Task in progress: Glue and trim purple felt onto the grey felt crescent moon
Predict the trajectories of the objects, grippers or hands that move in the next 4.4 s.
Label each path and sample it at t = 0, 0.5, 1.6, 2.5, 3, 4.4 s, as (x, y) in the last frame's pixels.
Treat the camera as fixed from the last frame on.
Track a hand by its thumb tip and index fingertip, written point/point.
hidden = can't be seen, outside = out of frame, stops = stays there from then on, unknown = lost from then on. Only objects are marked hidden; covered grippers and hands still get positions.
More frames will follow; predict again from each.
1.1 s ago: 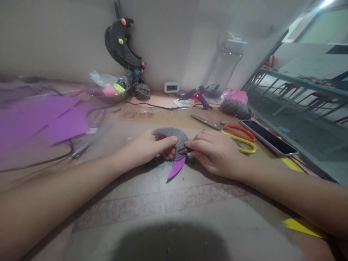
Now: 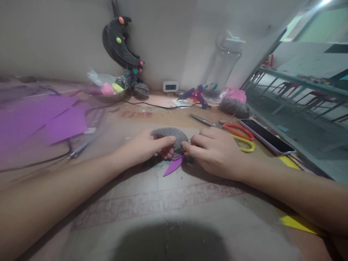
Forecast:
small metal thread snips: (182, 150) (187, 146) (183, 149) (183, 149) (182, 150) (198, 132)
right hand: (188, 152)/(185, 148) (189, 149)/(186, 146) (191, 150)/(188, 151) (187, 150)/(185, 149) (189, 150)/(186, 151) (187, 137)/(192, 144)

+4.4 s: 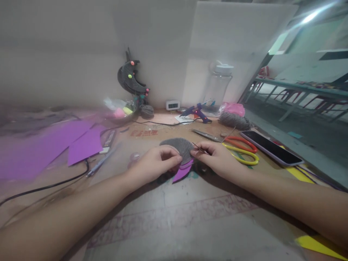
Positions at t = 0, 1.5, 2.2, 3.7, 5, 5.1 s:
small metal thread snips: (199, 148) (199, 148) (199, 150) (190, 160) (190, 165) (190, 165)
right hand: (189, 153)/(194, 159) (190, 150)/(195, 158) (189, 152)/(194, 160) (192, 163)/(189, 156) (189, 166)/(191, 164) (189, 167)/(191, 165)

